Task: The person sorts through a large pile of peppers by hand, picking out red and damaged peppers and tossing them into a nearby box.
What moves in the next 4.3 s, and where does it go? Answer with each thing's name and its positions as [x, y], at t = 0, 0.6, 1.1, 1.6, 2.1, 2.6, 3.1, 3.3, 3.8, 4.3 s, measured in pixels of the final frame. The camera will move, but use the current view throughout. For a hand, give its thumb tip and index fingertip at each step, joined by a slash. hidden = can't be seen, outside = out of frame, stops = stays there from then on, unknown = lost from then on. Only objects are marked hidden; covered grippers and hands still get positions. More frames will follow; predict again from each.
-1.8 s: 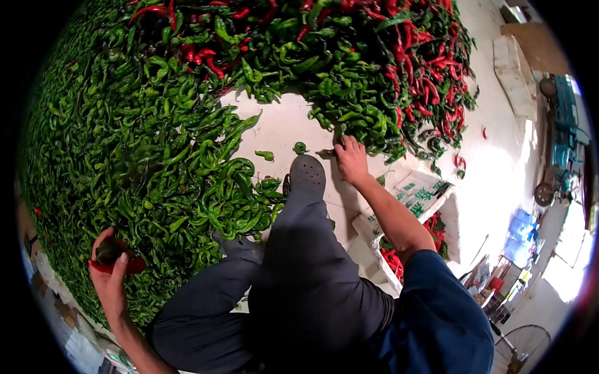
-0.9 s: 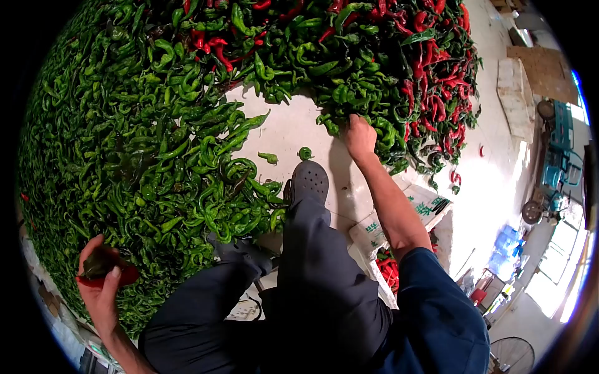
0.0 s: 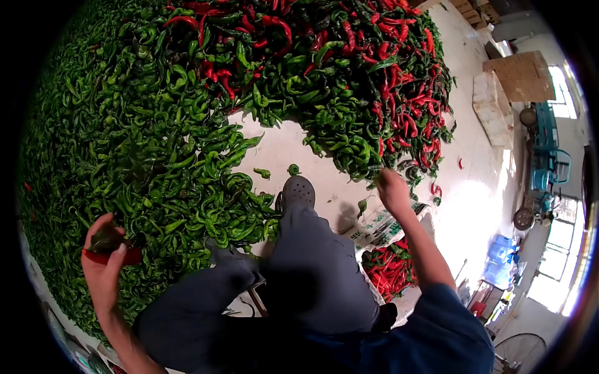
bunch of red and dark peppers: [110, 247] [120, 229] [119, 230] [118, 234] [109, 239] [109, 237] [103, 228] [96, 216] [89, 227] [82, 238]
dark green pepper with red tip: [232, 111] [232, 111] [232, 111] [232, 111] [232, 111] [228, 115] [195, 127] [118, 184] [101, 208] [93, 219]
left hand: [121, 246]/[109, 216] [131, 231]/[121, 204] [131, 231]/[122, 207] [131, 236]/[121, 205] [124, 242]/[113, 210] [126, 239]/[115, 216] [117, 228]/[108, 206] [106, 208]/[98, 191] [99, 224]/[94, 195] [92, 237]/[86, 206]
right hand: [378, 180]/[383, 178] [335, 114]/[333, 109] [336, 114]/[336, 111] [402, 191]/[404, 189] [357, 203]/[360, 193] [235, 119]/[236, 111] [208, 132]/[206, 129] [140, 190]/[133, 178] [221, 85]/[220, 66] [235, 114]/[231, 110]

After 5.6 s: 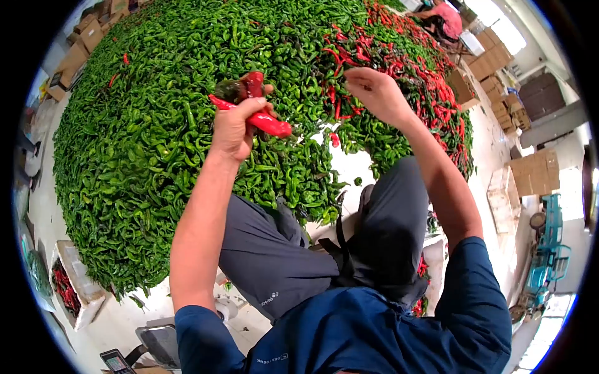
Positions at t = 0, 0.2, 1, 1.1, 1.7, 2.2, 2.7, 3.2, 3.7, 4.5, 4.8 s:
bunch of red and dark peppers: [249, 105] [248, 106] [265, 79] [279, 74] [330, 94] [300, 125] [201, 248] [98, 302] hidden hidden hidden
dark green pepper with red tip: [253, 85] [252, 84] hidden hidden hidden [287, 101] hidden hidden hidden hidden hidden
small curled red pepper: [334, 139] [334, 139] [334, 139] [331, 136] [364, 109] [311, 111] [200, 228] hidden hidden hidden hidden
left hand: [262, 101]/[260, 81] [256, 97]/[259, 81] [265, 67]/[252, 49] [280, 65]/[263, 54] [339, 97]/[336, 87] [294, 116]/[301, 93] [196, 240]/[193, 229] [97, 310]/[95, 299] [155, 238]/[157, 235] [331, 138]/[333, 118] [326, 143]/[327, 126]
right hand: [348, 89]/[346, 80] [375, 138]/[376, 135] [349, 139]/[347, 134] [339, 140]/[339, 136] [372, 100]/[369, 102] [343, 109]/[339, 100] [341, 145]/[339, 140] [338, 161]/[335, 150] [365, 106]/[364, 100] [334, 112]/[334, 113] [338, 103]/[338, 104]

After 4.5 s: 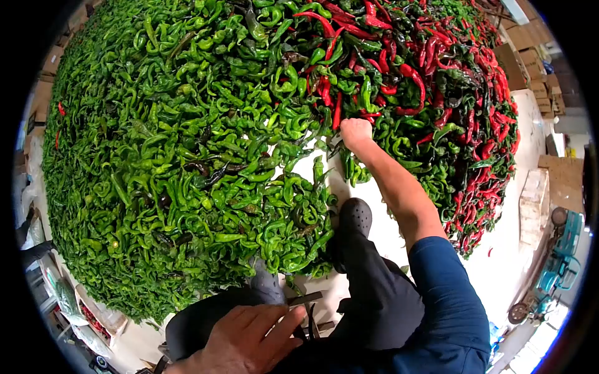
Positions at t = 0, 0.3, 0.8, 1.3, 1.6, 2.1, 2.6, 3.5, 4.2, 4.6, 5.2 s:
slender red chili pepper: hidden hidden outside hidden hidden hidden hidden hidden hidden outside [129, 371]
left hand: [293, 344]/[302, 310] [288, 338]/[292, 310] [154, 363]/[141, 328] outside unknown
right hand: [347, 131]/[347, 131] [349, 147]/[349, 146] outside unknown

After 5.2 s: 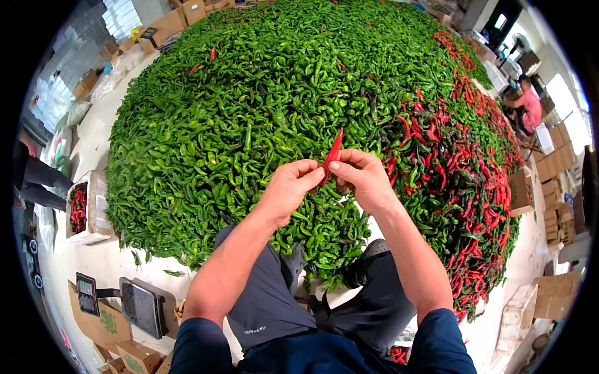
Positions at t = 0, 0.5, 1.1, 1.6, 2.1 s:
slender red chili pepper: [333, 153] [334, 155] [259, 127] [265, 133] [277, 142]
left hand: [325, 172]/[328, 170] [327, 176]/[329, 171] [258, 130]/[264, 126] [262, 135]/[263, 128] [279, 143]/[273, 140]
right hand: [333, 163]/[327, 160] [334, 156]/[329, 156] [338, 160]/[335, 159] [326, 177]/[325, 176] [324, 177]/[326, 172]

